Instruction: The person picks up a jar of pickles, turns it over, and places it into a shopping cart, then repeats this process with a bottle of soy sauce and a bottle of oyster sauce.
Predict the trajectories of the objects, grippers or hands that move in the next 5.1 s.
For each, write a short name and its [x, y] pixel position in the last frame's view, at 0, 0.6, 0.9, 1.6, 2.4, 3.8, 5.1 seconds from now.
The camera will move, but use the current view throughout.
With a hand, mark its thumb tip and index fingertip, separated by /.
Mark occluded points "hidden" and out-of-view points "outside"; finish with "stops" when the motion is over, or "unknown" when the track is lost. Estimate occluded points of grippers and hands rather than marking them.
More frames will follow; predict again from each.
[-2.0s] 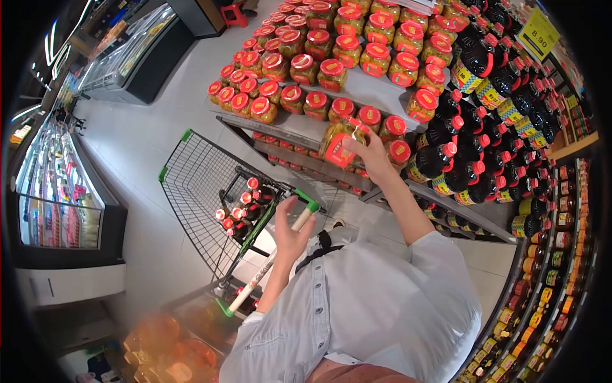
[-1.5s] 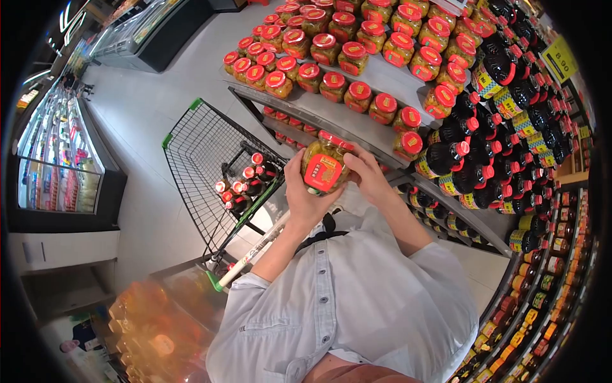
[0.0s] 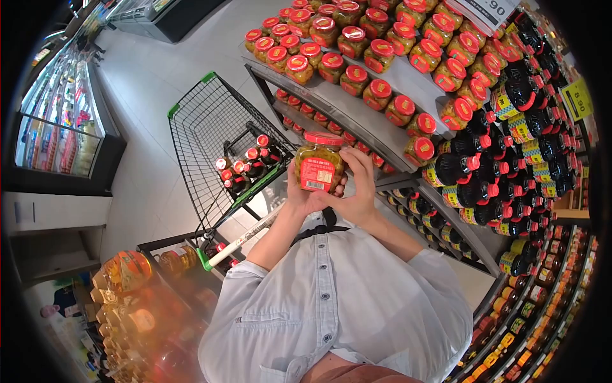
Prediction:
red-lidded pickle jar: [319, 164] [320, 162] [328, 159] [269, 192] [232, 152] [235, 156] [235, 156]
red-lidded pickle jar: [380, 56] [380, 56] [380, 56] [380, 56] [380, 56] [380, 56] [338, 143]
left hand: [281, 157]/[337, 157] [281, 160]/[332, 153] [311, 173]/[321, 141] [275, 216]/[255, 181] [221, 229]/[210, 221] [279, 188]/[272, 176] [350, 167]/[320, 124]
right hand: [315, 193]/[342, 152] [319, 189]/[339, 172] [332, 185]/[356, 149] [268, 205]/[260, 173] [231, 157]/[229, 146] [359, 95]/[379, 85] [343, 142]/[349, 122]

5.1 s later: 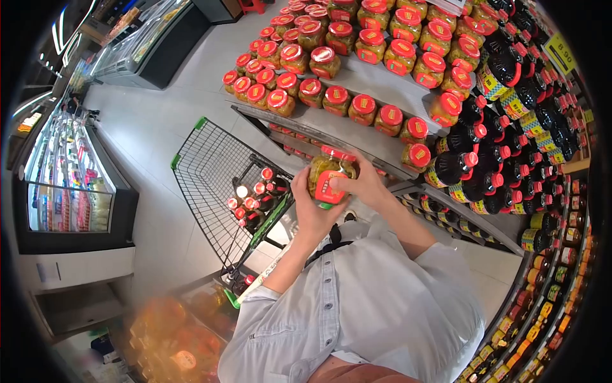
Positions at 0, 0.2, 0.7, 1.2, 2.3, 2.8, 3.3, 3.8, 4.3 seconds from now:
red-lidded pickle jar: [331, 175] [331, 175] [321, 174] [315, 184] [306, 198] [319, 200] [275, 192] [269, 171] [271, 190]
left hand: [345, 199]/[305, 167] [346, 196]/[305, 167] [338, 198]/[289, 170] [334, 208]/[290, 171] [270, 228]/[309, 178] [306, 225]/[273, 204] [253, 258]/[236, 252] [236, 273]/[227, 271] [238, 273]/[232, 270]
right hand: [329, 181]/[334, 156] [330, 182]/[336, 157] [325, 182]/[327, 161] [320, 218]/[322, 175] [298, 241]/[310, 210] [298, 216]/[293, 188] [236, 210]/[238, 187] [243, 182]/[247, 170] [246, 187]/[247, 176]

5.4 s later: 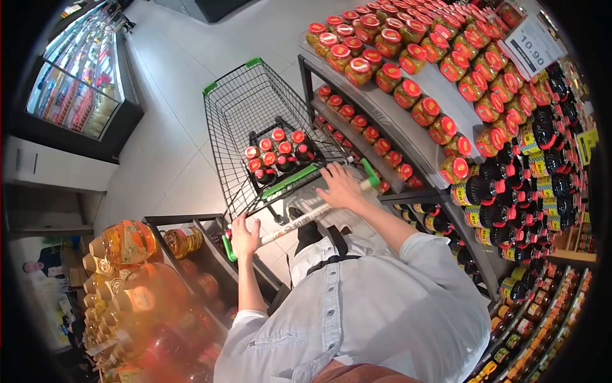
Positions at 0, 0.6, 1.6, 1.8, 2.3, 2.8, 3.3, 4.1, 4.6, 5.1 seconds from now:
wire shopping cart with green trim: [268, 148] [274, 161] [289, 194] [288, 197] [301, 212] [320, 233] [330, 251] [354, 275] [362, 278] [362, 277]
dark soy sauce bottle with red cap: [303, 153] [303, 153] [303, 153] [303, 153] [303, 153] [303, 153] [303, 153] [303, 153] [303, 153] [390, 270]
left hand: [257, 222]/[244, 213] [275, 245]/[261, 236] [306, 286]/[289, 278] [309, 291]/[293, 283] [322, 306]/[306, 298] [341, 325]/[326, 320] [354, 342]/[340, 336] [378, 360]/[366, 356] [396, 356]/[385, 355] [393, 356]/[383, 355]
right hand: [319, 191]/[324, 170] [338, 213]/[340, 193] [366, 247]/[365, 229] [369, 251]/[367, 233] [382, 269]/[381, 252] [399, 289]/[398, 274] [410, 308]/[410, 294] [430, 327]/[434, 320] [415, 305]/[417, 294] [392, 278]/[393, 267]

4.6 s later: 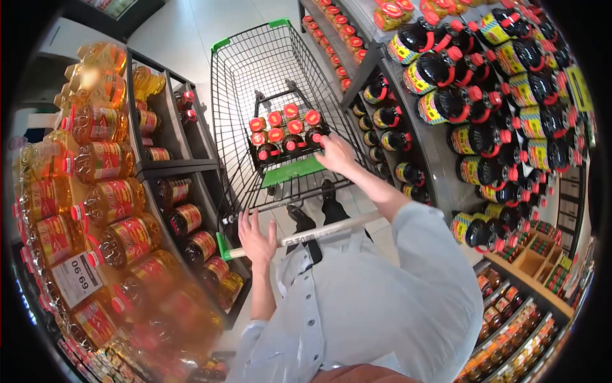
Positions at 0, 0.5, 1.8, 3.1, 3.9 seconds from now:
dark soy sauce bottle with red cap: [315, 137] [313, 136] [306, 234] [269, 270] [457, 285]
left hand: [271, 222]/[256, 210] [267, 221]/[254, 208] [262, 244]/[299, 228] [237, 243]/[286, 251] [287, 235]/[290, 220]
right hand: [318, 157]/[324, 142] [313, 148]/[318, 135] [344, 178]/[340, 166] [288, 227]/[295, 201] [482, 236]/[502, 223]

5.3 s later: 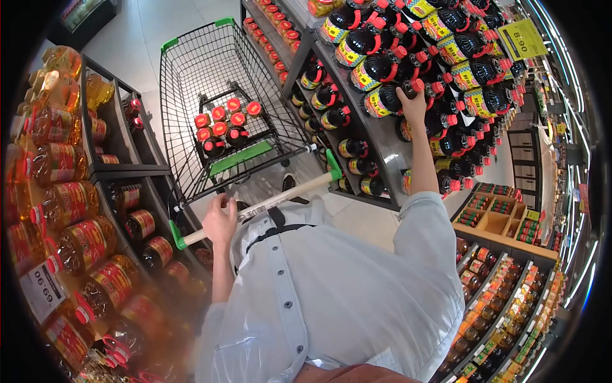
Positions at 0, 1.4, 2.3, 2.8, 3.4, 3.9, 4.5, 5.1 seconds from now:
dark soy sauce bottle with red cap: [236, 136] [234, 134] [226, 131] [256, 180] [257, 199] [268, 213] [427, 157] [414, 129]
left hand: [231, 200]/[225, 196] [233, 199]/[222, 194] [217, 196]/[212, 188] [220, 228]/[237, 201] [203, 239]/[248, 223] [222, 252]/[259, 227] [257, 206]/[251, 192] [257, 200]/[248, 192]
right hand: [397, 89]/[413, 83] [237, 143]/[234, 128] [221, 114]/[231, 103] [271, 133]/[272, 130] [271, 158]/[270, 151] [280, 209]/[288, 196] [444, 159]/[459, 155] [423, 123]/[433, 121]

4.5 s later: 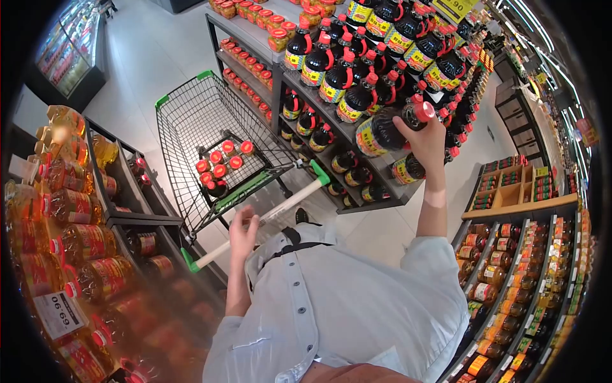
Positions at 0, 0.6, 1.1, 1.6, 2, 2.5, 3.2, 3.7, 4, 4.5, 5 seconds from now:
dark soy sauce bottle with red cap: [390, 129] [385, 120] [377, 121] stops
dark soy sauce bottle with red cap: [217, 187] [217, 187] [217, 187] [217, 187] [217, 187] [217, 187] [214, 185] [201, 164] [223, 177] [245, 197] [260, 213]
left hand: [256, 218]/[250, 208] [256, 214]/[248, 209] [257, 216]/[248, 210] [233, 229]/[225, 222] [230, 231]/[225, 228] [223, 223]/[216, 224] [219, 224]/[211, 224] [202, 220]/[201, 216] [197, 222]/[216, 200] [201, 236]/[240, 220] [224, 249]/[254, 229]
right hand: [397, 119]/[411, 112] [387, 109]/[397, 104] [380, 110]/[391, 103] [317, 179]/[329, 166] [297, 192]/[302, 180] [224, 186]/[221, 174] [215, 189]/[207, 178] [187, 148]/[192, 139] [208, 127]/[209, 129] [247, 147]/[249, 142] [261, 193]/[266, 186]

